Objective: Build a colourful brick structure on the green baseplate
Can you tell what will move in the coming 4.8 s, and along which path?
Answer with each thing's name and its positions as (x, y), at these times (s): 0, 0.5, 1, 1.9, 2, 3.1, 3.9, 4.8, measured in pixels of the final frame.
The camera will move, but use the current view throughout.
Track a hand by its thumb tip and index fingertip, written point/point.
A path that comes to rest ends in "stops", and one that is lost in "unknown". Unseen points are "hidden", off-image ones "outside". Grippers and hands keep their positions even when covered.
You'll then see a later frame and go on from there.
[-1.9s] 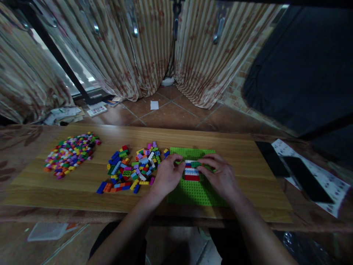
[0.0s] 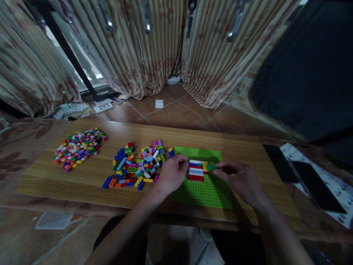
dark green brick: (211, 168) (208, 177) stops
left hand: (187, 164)/(191, 164) (196, 170)/(200, 169) (201, 178)/(204, 176) (203, 175)/(202, 178) (202, 174)/(202, 177) (194, 169)/(197, 172) (168, 151)/(173, 152) (140, 141)/(144, 143)
right hand: (214, 170)/(216, 167) (213, 180)/(209, 177) (212, 178)/(209, 173) (208, 175)/(210, 180) (208, 175)/(210, 180) (216, 166)/(219, 176) (206, 154)/(201, 151) (173, 180)/(168, 174)

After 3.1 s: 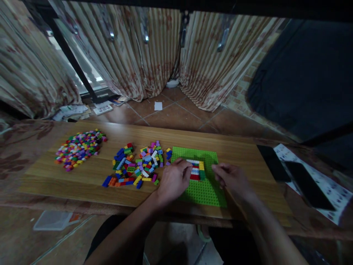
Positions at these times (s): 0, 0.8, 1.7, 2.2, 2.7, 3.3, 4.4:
left hand: (190, 168)/(194, 171) (166, 151)/(171, 152) (139, 142)/(143, 143) (132, 139)/(135, 139) (135, 140)/(138, 140) (139, 141)/(143, 141) (102, 136)/(106, 134)
right hand: (211, 165)/(215, 175) (202, 154)/(198, 152) (170, 178)/(166, 173) (164, 181)/(159, 179) (153, 185)/(151, 174) (154, 180)/(150, 180) (152, 163)/(151, 162)

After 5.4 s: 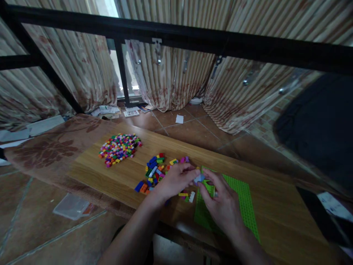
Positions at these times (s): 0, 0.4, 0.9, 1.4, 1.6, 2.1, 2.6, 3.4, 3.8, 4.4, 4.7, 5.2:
light blue-grey brick: (199, 178) (220, 182) (227, 184) (228, 182) (225, 181) (229, 182) (245, 181) (244, 183) (236, 187) (240, 185) (256, 188) hidden
small orange brick: hidden (213, 179) (220, 181) (215, 181) (213, 181) (216, 182) hidden hidden hidden hidden hidden (204, 185)
dark blue brick: hidden hidden hidden hidden hidden hidden hidden hidden hidden hidden (261, 200) (202, 192)
left hand: (201, 171)/(199, 177) (221, 186)/(222, 185) (226, 187)/(225, 184) (224, 184)/(224, 179) (226, 187)/(226, 186) (231, 187)/(228, 186) (224, 179)/(218, 181) (221, 183)/(220, 187) (214, 185)/(217, 188) (217, 180)/(216, 183) (218, 181)/(222, 188) (196, 172)/(204, 176)
right hand: (201, 184)/(201, 170) (218, 188)/(215, 180) (225, 189)/(223, 184) (228, 184)/(226, 178) (226, 185)/(223, 179) (228, 186)/(225, 181) (250, 183)/(245, 178) (248, 186)/(245, 184) (242, 189)/(238, 187) (247, 186)/(243, 181) (260, 188)/(255, 186) (218, 187)/(211, 179)

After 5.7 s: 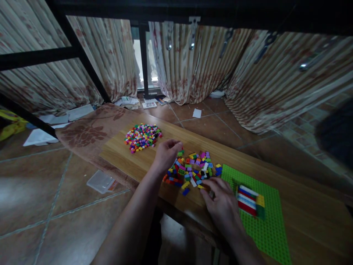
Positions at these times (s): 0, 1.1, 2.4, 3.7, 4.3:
left hand: (185, 144)/(183, 147) (180, 139)/(176, 142) (237, 184)/(241, 182) (243, 186)/(245, 187) (244, 185)/(247, 188)
right hand: (204, 189)/(201, 183) (177, 163)/(176, 163) (250, 190)/(240, 185) (259, 191)/(252, 188) (264, 190)/(257, 188)

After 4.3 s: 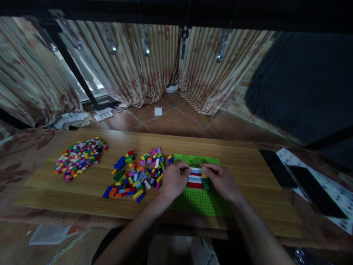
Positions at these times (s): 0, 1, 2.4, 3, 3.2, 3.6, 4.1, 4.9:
light blue-grey brick: hidden hidden (187, 173) (200, 176) stops
left hand: (189, 169)/(192, 170) (118, 146)/(123, 146) (163, 157)/(165, 156) (200, 185)/(203, 175) (200, 184)/(202, 175) (199, 184)/(201, 173) (198, 184)/(201, 170) (196, 179)/(196, 166)
right hand: (203, 167)/(200, 166) (161, 191)/(155, 184) (187, 177)/(186, 167) (202, 176)/(202, 175) (207, 174)/(206, 174) (217, 169)/(215, 170) (216, 169)/(213, 170) (205, 172)/(208, 170)

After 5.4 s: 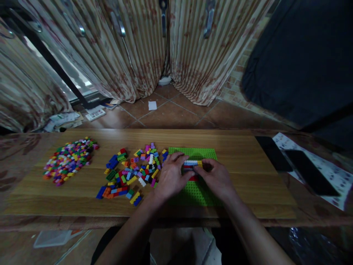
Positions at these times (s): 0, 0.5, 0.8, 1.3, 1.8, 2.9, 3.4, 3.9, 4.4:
small yellow brick: hidden hidden hidden hidden (153, 178) (157, 166) (173, 163) (177, 166) (193, 169)
left hand: (192, 172)/(190, 158) (192, 173)/(191, 160) (169, 158)/(171, 151) (118, 144)/(122, 140) (118, 145)/(122, 142) (151, 150)/(152, 147) (174, 160)/(173, 157) (178, 166)/(181, 160) (178, 162)/(180, 159)
right hand: (196, 166)/(199, 162) (196, 166)/(198, 164) (213, 153)/(211, 158) (164, 189)/(155, 186) (157, 178)/(152, 176) (162, 169)/(159, 169) (171, 166)/(170, 164) (176, 173)/(174, 162) (193, 174)/(191, 165)

